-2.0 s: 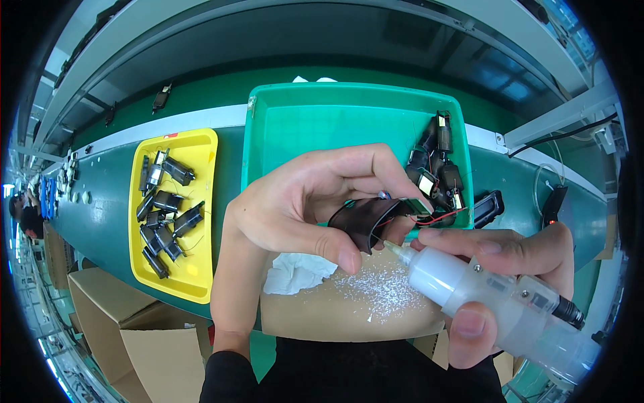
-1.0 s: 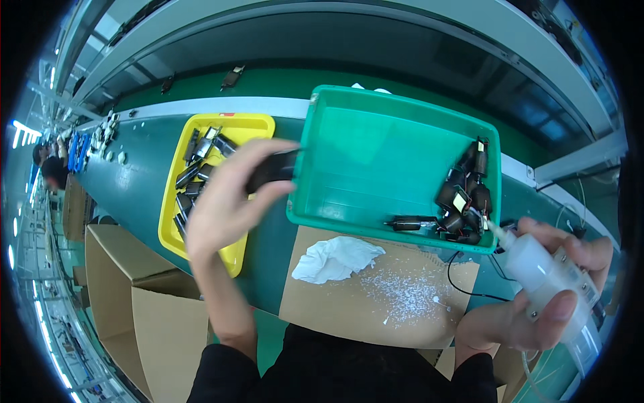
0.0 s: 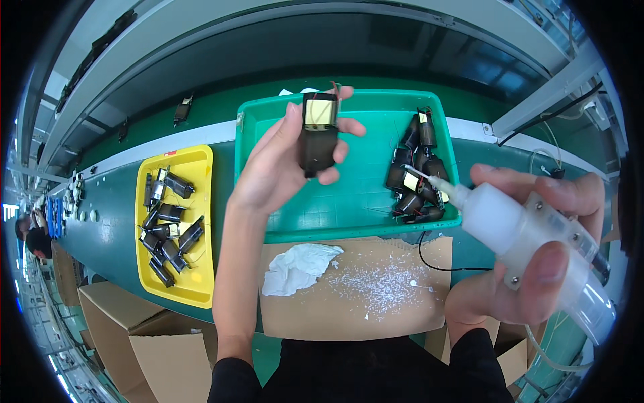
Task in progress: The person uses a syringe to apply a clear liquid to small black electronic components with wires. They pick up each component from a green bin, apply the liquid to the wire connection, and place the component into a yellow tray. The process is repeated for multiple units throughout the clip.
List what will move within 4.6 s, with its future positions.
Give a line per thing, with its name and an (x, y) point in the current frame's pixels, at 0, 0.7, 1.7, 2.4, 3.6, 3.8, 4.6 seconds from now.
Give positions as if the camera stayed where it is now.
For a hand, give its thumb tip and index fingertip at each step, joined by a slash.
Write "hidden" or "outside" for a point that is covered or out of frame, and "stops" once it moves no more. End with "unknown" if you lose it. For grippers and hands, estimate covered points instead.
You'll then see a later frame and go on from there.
translucent dispensing syringe: (528, 245) (467, 272) (465, 280) (477, 287) (521, 265) (533, 238) (530, 243)
black wired component: (319, 134) (337, 194) (334, 204) (330, 209) (171, 217) (171, 225) (175, 257)
black wired component: (402, 178) (402, 178) (402, 178) (402, 178) (402, 178) (402, 178) (319, 144)
left hand: (312, 112)/(348, 102) (316, 214)/(385, 174) (322, 239)/(382, 180) (309, 252)/(382, 184) (191, 218)/(181, 188) (210, 193)/(206, 169) (314, 119)/(344, 108)
right hand: (543, 238)/(544, 176) (427, 287)/(476, 208) (419, 298)/(472, 217) (471, 224)/(432, 212) (551, 268)/(538, 194) (566, 232)/(547, 179) (539, 229)/(532, 180)

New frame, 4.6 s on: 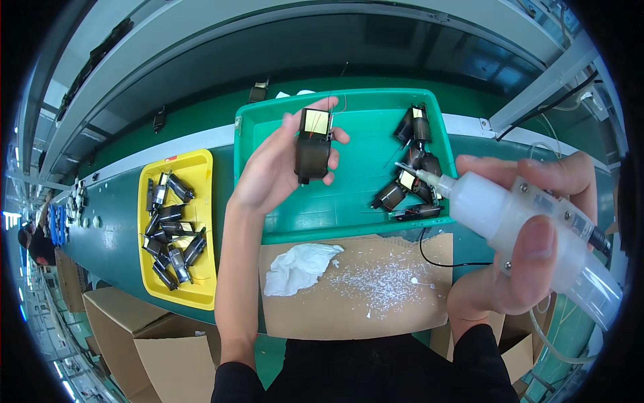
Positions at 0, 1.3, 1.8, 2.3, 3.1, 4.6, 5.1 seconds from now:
translucent dispensing syringe: (525, 234) (445, 275) (445, 283) (436, 284) (441, 284) (558, 209) (484, 268)
black wired component: (314, 144) (322, 199) (321, 204) (321, 208) (324, 213) (183, 237) (183, 237)
black wired component: (259, 92) (259, 92) (259, 92) (259, 92) (259, 92) (359, 52) (318, 187)
left hand: (308, 119)/(339, 108) (304, 235)/(363, 168) (300, 245)/(358, 174) (296, 255)/(356, 183) (295, 265)/(364, 184) (363, 68)/(360, 57) (283, 172)/(368, 139)
right hand: (532, 218)/(526, 170) (399, 288)/(415, 220) (430, 236)/(400, 205) (405, 281)/(422, 203) (392, 310)/(449, 222) (575, 187)/(546, 156) (479, 267)/(500, 197)

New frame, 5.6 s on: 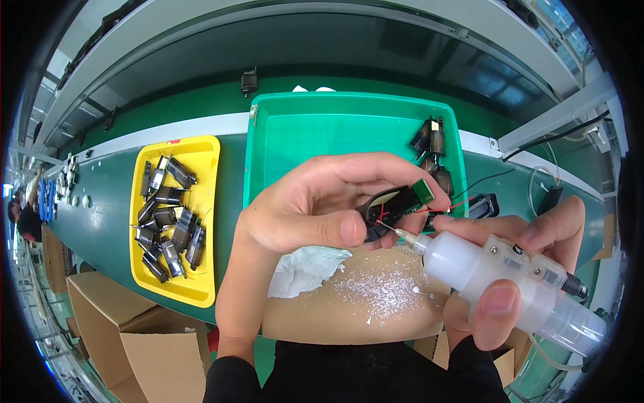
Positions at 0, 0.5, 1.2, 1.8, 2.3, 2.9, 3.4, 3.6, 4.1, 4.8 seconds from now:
translucent dispensing syringe: (503, 284) (501, 284) (497, 286) (497, 287) (499, 287) (540, 275) (557, 246) (556, 248) (524, 265) (491, 274)
black wired component: (386, 210) (388, 215) (385, 218) (385, 217) (385, 218) (190, 189) (164, 210) stops
black wired component: (250, 81) (250, 81) (250, 81) (250, 81) (250, 81) (250, 81) (326, 53) (337, 53) (396, 191) (386, 198)
left hand: (361, 227)/(420, 184) (372, 245)/(424, 188) (368, 251)/(422, 188) (366, 242)/(420, 187) (367, 242)/(421, 187) (208, 200)/(207, 163) (335, 72)/(318, 63) (346, 70)/(339, 63) (368, 161)/(411, 147) (365, 222)/(404, 179)
right hand: (501, 281)/(525, 225) (494, 284)/(521, 226) (486, 285)/(518, 232) (483, 284)/(516, 232) (478, 285)/(502, 239) (572, 272)/(562, 222) (574, 230)/(574, 210) (570, 227)/(574, 208) (529, 254)/(546, 215) (467, 286)/(514, 218)

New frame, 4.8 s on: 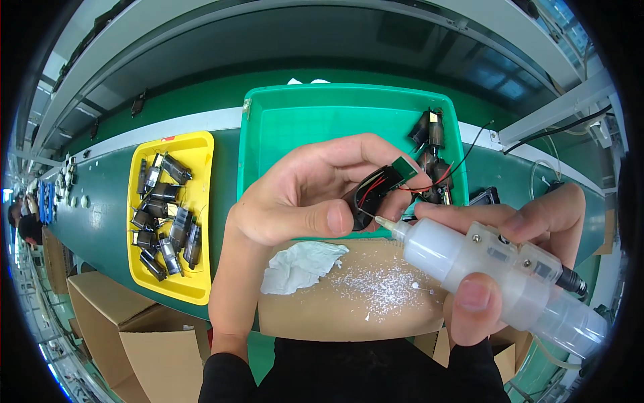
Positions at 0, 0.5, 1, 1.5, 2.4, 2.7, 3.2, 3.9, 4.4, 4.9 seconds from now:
translucent dispensing syringe: (493, 277) (492, 281) (491, 284) (493, 291) (492, 293) (498, 291) (536, 284) (551, 270) (546, 274) (518, 274)
black wired component: (372, 194) (372, 202) (367, 205) (365, 211) (357, 215) (364, 214) (231, 170) (171, 209) stops
black wired component: hidden hidden hidden hidden hidden hidden hidden (418, 198) (341, 110) (405, 187)
left hand: (350, 222)/(399, 172) (347, 234)/(402, 173) (347, 242)/(404, 180) (341, 248)/(404, 183) (335, 255)/(407, 187) (339, 256)/(410, 190) (256, 178)/(262, 139) (405, 204)/(403, 179) (303, 79)/(355, 65) (358, 201)/(415, 147)
right hand: (467, 292)/(518, 215) (451, 297)/(513, 217) (455, 295)/(511, 224) (461, 293)/(507, 228) (469, 288)/(500, 235) (478, 288)/(517, 229) (558, 294)/(529, 233) (574, 234)/(557, 198) (553, 266)/(561, 217) (519, 287)/(542, 222)

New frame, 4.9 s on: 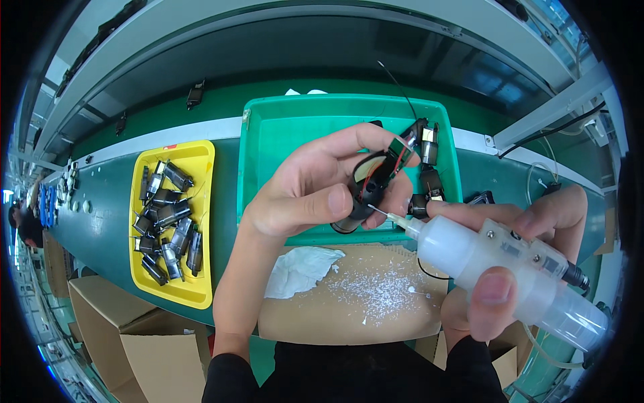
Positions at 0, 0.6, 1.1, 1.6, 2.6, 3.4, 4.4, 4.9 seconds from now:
translucent dispensing syringe: (501, 270) (488, 268) (487, 272) (486, 275) (488, 282) (530, 268) (536, 247) (515, 260)
black wired component: (370, 186) (375, 195) (373, 198) (370, 201) (363, 205) (173, 196) (172, 215) (172, 215)
black wired component: (195, 95) (195, 95) (195, 95) (195, 95) (195, 95) (195, 95) (340, 96) (371, 183)
left hand: (340, 203)/(401, 154) (353, 227)/(408, 160) (353, 230)/(403, 162) (364, 227)/(394, 162) (353, 234)/(396, 170) (193, 198)/(188, 167) (318, 84)/(351, 86) (351, 175)/(403, 133)
right hand: (498, 281)/(526, 220) (484, 275)/(514, 217) (481, 279)/(514, 220) (482, 278)/(515, 221) (480, 285)/(517, 226) (536, 263)/(553, 219) (543, 228)/(539, 205) (512, 241)/(539, 210)

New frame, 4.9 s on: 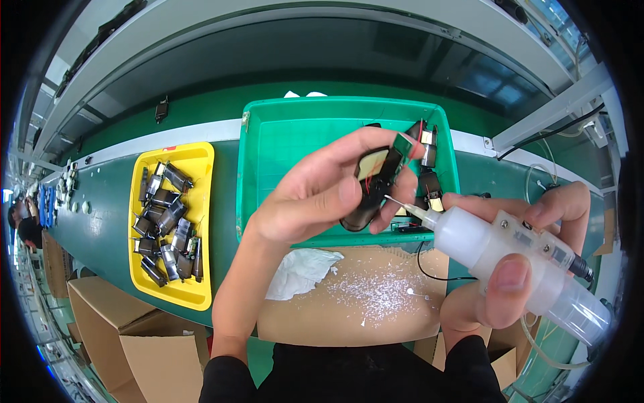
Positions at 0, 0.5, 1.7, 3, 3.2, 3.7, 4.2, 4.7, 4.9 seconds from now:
translucent dispensing syringe: (511, 262) (489, 267) (479, 285) (482, 291) (484, 293) (496, 291) (549, 265) (547, 260) (543, 262)
black wired component: (369, 188) (377, 195) (374, 202) (360, 212) (362, 213) (332, 197) (240, 235) (184, 259) (184, 259)
black wired component: (373, 126) (373, 126) (373, 126) (373, 126) (373, 126) (373, 126) (373, 126) (377, 138) (323, 143)
left hand: (350, 179)/(402, 137) (359, 227)/(410, 162) (347, 262)/(406, 172) (344, 274)/(411, 188) (344, 274)/(412, 191) (347, 227)/(368, 156) (239, 178)/(233, 147) (376, 146)/(355, 113) (323, 115)/(326, 101)
right hand: (507, 244)/(535, 212) (465, 266)/(510, 212) (455, 285)/(508, 222) (462, 293)/(508, 234) (462, 294)/(508, 234) (500, 292)/(522, 238) (572, 260)/(573, 215) (564, 252)/(569, 212) (559, 257)/(565, 209)

